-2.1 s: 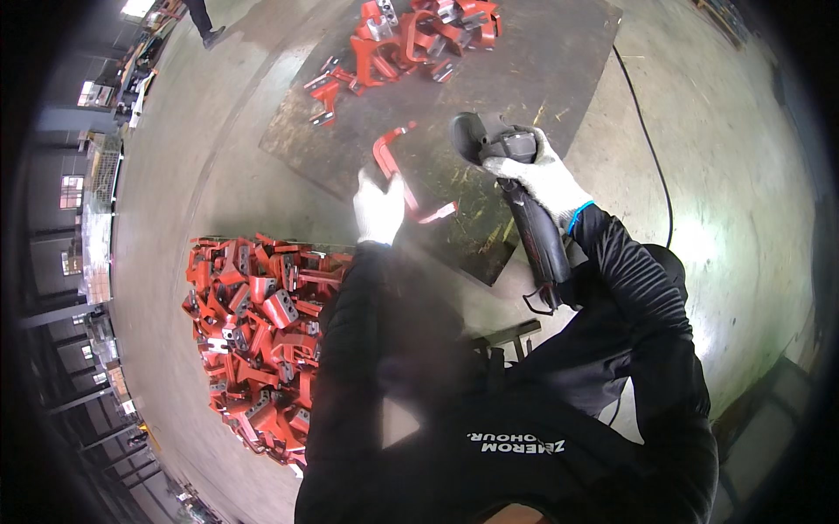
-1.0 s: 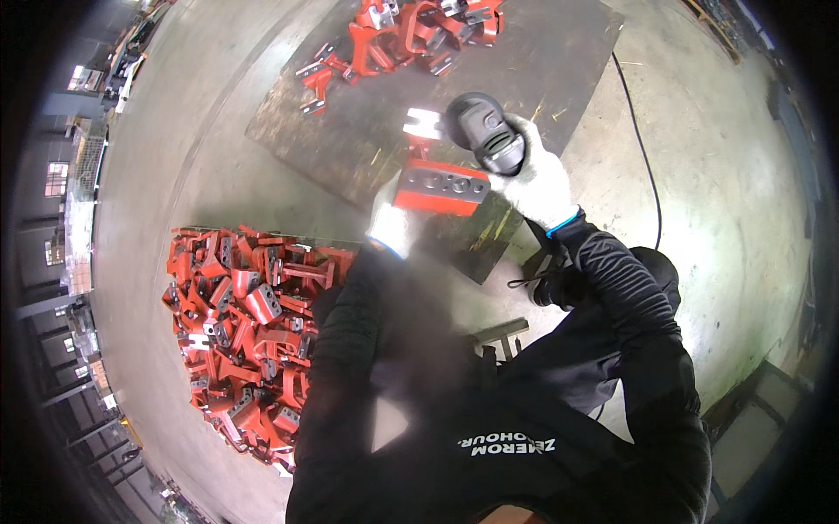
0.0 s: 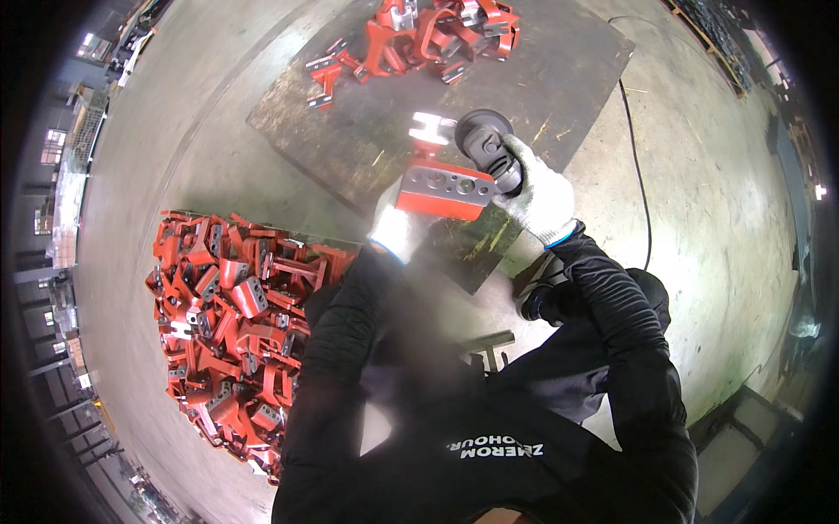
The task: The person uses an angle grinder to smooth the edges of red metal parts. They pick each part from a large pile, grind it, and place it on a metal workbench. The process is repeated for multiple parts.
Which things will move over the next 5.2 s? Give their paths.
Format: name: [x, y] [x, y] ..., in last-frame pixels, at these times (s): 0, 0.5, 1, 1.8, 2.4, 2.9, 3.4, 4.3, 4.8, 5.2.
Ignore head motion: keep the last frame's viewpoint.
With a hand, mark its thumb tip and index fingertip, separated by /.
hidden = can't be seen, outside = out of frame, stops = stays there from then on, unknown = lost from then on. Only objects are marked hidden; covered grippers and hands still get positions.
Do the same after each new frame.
black angle grinder: [505, 173] [484, 166] [479, 164] [524, 173] [500, 197] [506, 212] [515, 217] [494, 203] [507, 204] [501, 199]
red metal bracket: [439, 179] [461, 196] [465, 197] [402, 167] [394, 174] [400, 173] [393, 159] [405, 157] [389, 152] [389, 155]
left hand: [406, 176]/[426, 170] [423, 178]/[445, 177] [429, 176]/[450, 175] [376, 163]/[388, 161] [374, 166]/[378, 161] [377, 164]/[390, 164] [357, 158]/[372, 152] [381, 157]/[395, 156] [360, 158]/[375, 155] [368, 151]/[386, 151]
right hand: [500, 194]/[510, 142] [483, 190]/[490, 139] [483, 191]/[488, 143] [500, 179]/[526, 127] [473, 212]/[498, 149] [477, 201]/[489, 151] [486, 192]/[503, 155] [464, 207]/[488, 154] [475, 215]/[501, 159] [475, 219]/[497, 153]

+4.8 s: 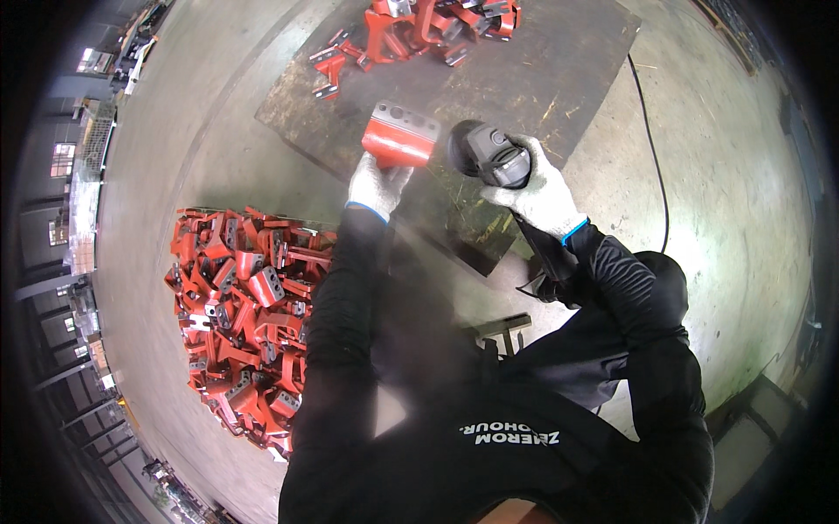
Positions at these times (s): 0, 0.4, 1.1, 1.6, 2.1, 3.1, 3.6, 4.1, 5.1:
black angle grinder: [515, 186] [509, 181] [546, 179] [489, 167] [480, 166] [491, 203] [485, 186] [487, 195] [486, 187]
red metal bracket: [399, 139] [398, 142] [442, 162] [432, 180] [436, 173] [440, 164] stops
left hand: [371, 146]/[385, 143] [377, 139]/[395, 138] [444, 164]/[423, 149] [418, 192]/[401, 168] [427, 186]/[413, 169] [435, 173]/[424, 155] stops
right hand: [484, 197]/[508, 140] [483, 201]/[503, 135] [517, 166]/[547, 130] [458, 174]/[473, 127] [443, 161]/[466, 130] [482, 213]/[490, 184] [462, 172]/[469, 141] [476, 200]/[461, 169] [477, 203]/[487, 161]

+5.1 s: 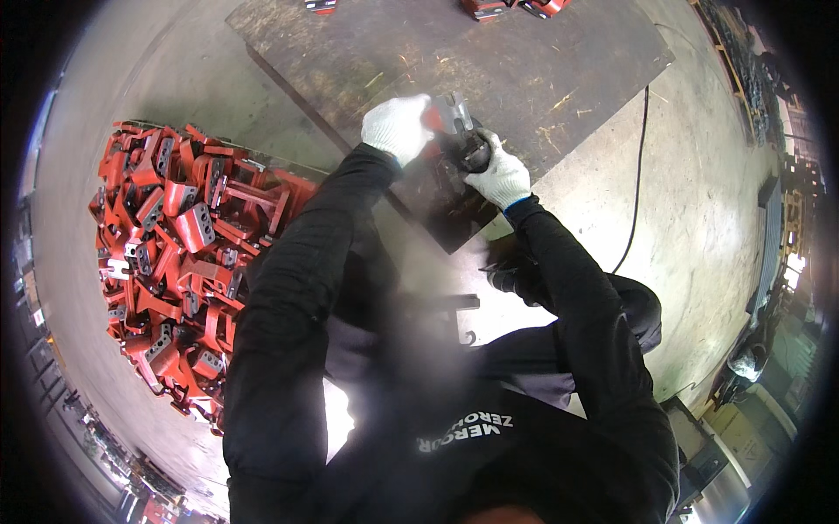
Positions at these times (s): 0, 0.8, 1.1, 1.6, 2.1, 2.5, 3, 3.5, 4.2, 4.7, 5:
black angle grinder: [476, 157] [460, 132] [460, 132] [534, 160] [639, 190] [634, 191] [624, 165] [605, 157] [594, 180] [573, 178] [546, 185]
red metal bracket: [439, 121] [431, 130] [431, 128] [433, 127] [447, 75] outside hidden hidden hidden hidden hidden
red metal bracket: hidden hidden hidden hidden hidden hidden [255, 343] [265, 348] [267, 322] [157, 285] [301, 90]
left hand: [429, 130]/[424, 106] [425, 133]/[420, 107] [424, 133]/[420, 109] [424, 134]/[415, 105] [467, 57]/[450, 37] outside [240, 343]/[223, 336] [268, 362]/[252, 349] [247, 329]/[255, 321] [164, 281]/[160, 284] [306, 131]/[273, 102]
right hand: [462, 172]/[485, 130] [454, 128]/[470, 96] [451, 140]/[464, 100] [517, 146]/[542, 127] [670, 150]/[655, 149] [662, 148]/[647, 145] [644, 118]/[633, 115] [618, 110]/[609, 104] [611, 132]/[608, 125] [587, 130]/[601, 121] [542, 137]/[565, 114]

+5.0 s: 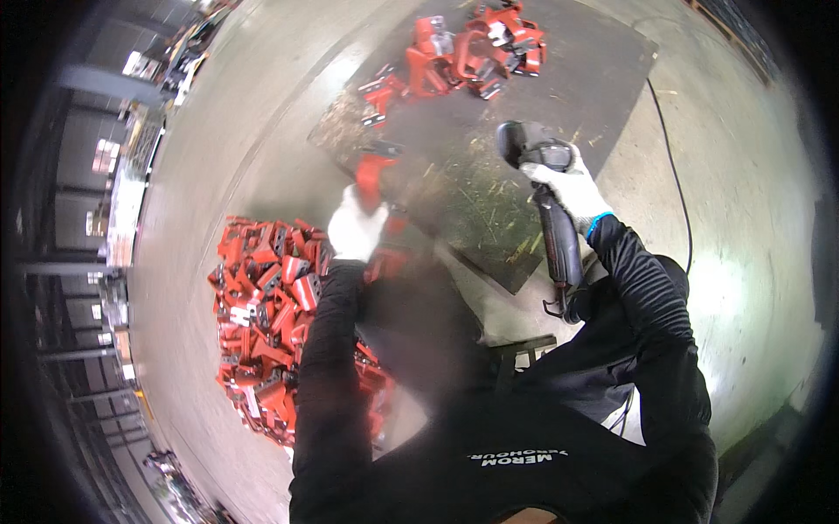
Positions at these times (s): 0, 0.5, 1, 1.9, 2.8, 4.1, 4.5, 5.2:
black angle grinder: [551, 203] [552, 210] [556, 223] [543, 216] [547, 214] [546, 217] [555, 216] [559, 198]
red metal bracket: [372, 181] [457, 185] [448, 179] [449, 172] [448, 170] [455, 180] [461, 178] [482, 206]
left hand: [381, 207]/[356, 191] [445, 200]/[436, 180] [437, 197]/[429, 174] [455, 186]/[433, 168] [452, 186]/[431, 168] [450, 193]/[444, 172] [450, 192]/[443, 169] [466, 188]/[466, 187]
right hand: [528, 167]/[549, 144] [533, 173]/[537, 160] [532, 186]/[530, 184] [513, 198]/[532, 161] [516, 197]/[537, 164] [518, 203]/[534, 166] [536, 179]/[541, 168] [532, 170]/[550, 140]

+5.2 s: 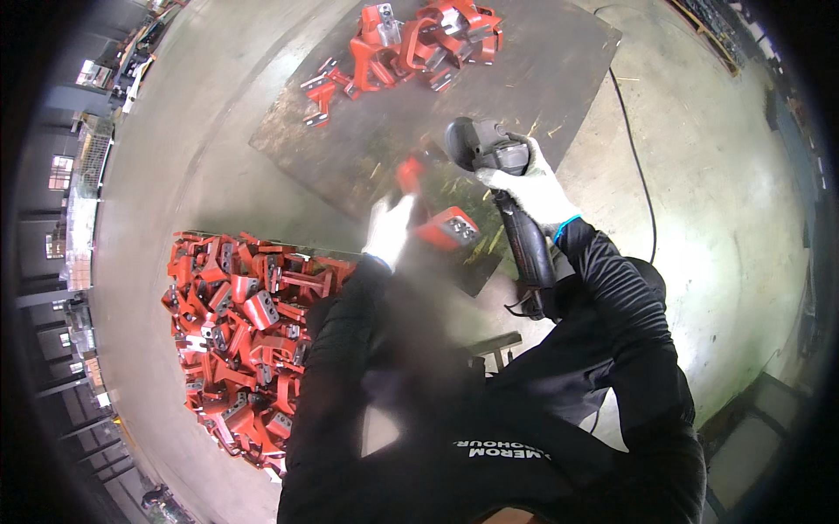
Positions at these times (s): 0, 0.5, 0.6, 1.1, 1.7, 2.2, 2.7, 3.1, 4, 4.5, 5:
black angle grinder: [514, 203] [512, 213] [511, 195] [485, 172] [489, 166] [482, 166] [473, 165] [472, 164] [528, 195] [492, 201] [503, 199]
red metal bracket: [430, 214] [433, 203] [427, 198] [444, 191] [443, 184] [447, 191] [459, 198] [457, 194] [443, 198] [407, 182] [405, 182]
left hand: [411, 195]/[411, 193] [407, 193]/[416, 191] [403, 196]/[412, 188] [405, 190]/[425, 181] [417, 185]/[431, 179] [423, 194]/[430, 183] [431, 192]/[444, 188] [423, 186]/[442, 189] [413, 188]/[424, 182] [387, 169]/[385, 176] [379, 169]/[384, 171]
right hand: [483, 174]/[503, 139] [481, 184]/[503, 154] [483, 185]/[499, 153] [478, 194]/[489, 140] [483, 197]/[493, 143] [477, 196]/[489, 139] [472, 195]/[478, 142] [470, 200]/[475, 143] [501, 182]/[510, 139] [460, 219]/[481, 153] [479, 189]/[498, 142]

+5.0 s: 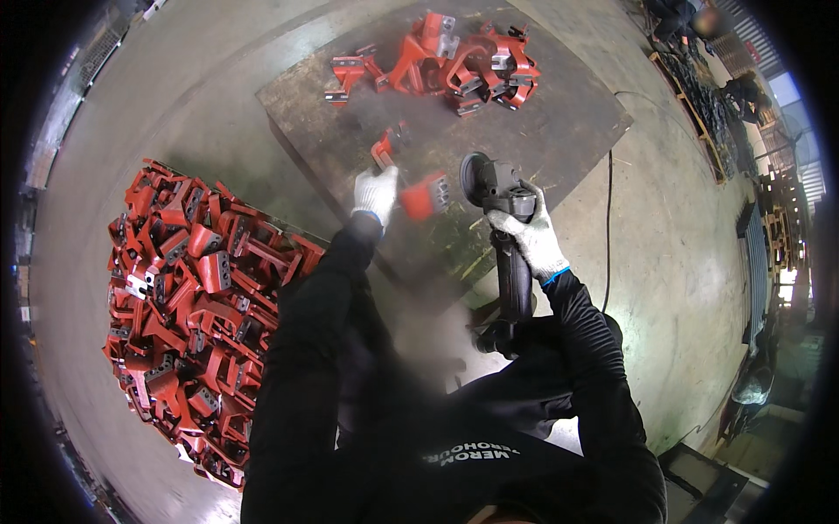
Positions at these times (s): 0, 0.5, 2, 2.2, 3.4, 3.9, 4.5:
black angle grinder: [509, 233] [506, 245] [500, 227] [510, 229] [522, 236] [479, 224] [456, 216]
red metal bracket: [412, 187] [419, 185] [419, 168] [411, 163] [430, 204] [419, 207] [422, 211]
left hand: [393, 167]/[394, 170] [397, 164]/[404, 169] [394, 163]/[405, 164] [388, 158]/[400, 160] [422, 216]/[409, 191] [410, 216]/[404, 194] [409, 218]/[401, 197]
right hand: [493, 217]/[518, 183] [494, 220]/[504, 197] [476, 226]/[509, 190] [484, 228]/[519, 190] [500, 222]/[535, 202] [460, 218]/[487, 195] [434, 200]/[452, 185]

